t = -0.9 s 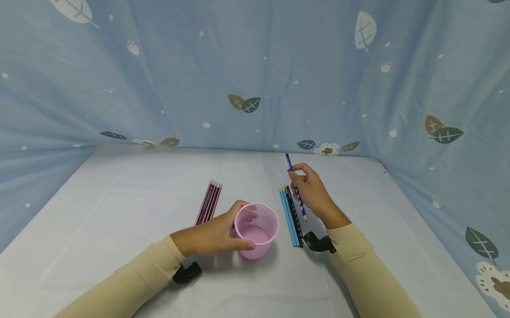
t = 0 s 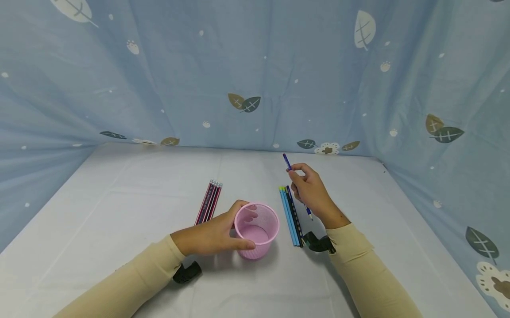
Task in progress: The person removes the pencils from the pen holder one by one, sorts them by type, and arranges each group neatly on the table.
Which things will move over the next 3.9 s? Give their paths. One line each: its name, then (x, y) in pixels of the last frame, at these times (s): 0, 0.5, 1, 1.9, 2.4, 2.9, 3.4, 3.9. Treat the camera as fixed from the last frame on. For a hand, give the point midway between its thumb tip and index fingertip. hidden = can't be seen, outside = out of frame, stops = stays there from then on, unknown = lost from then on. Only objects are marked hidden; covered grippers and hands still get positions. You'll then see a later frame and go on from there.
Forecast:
dark blue pencil with white dots: (298, 186) (297, 187) (293, 193) (300, 206) (300, 211) (298, 213) stops
right hand: (287, 171) (286, 172) (285, 178) (293, 194) stops

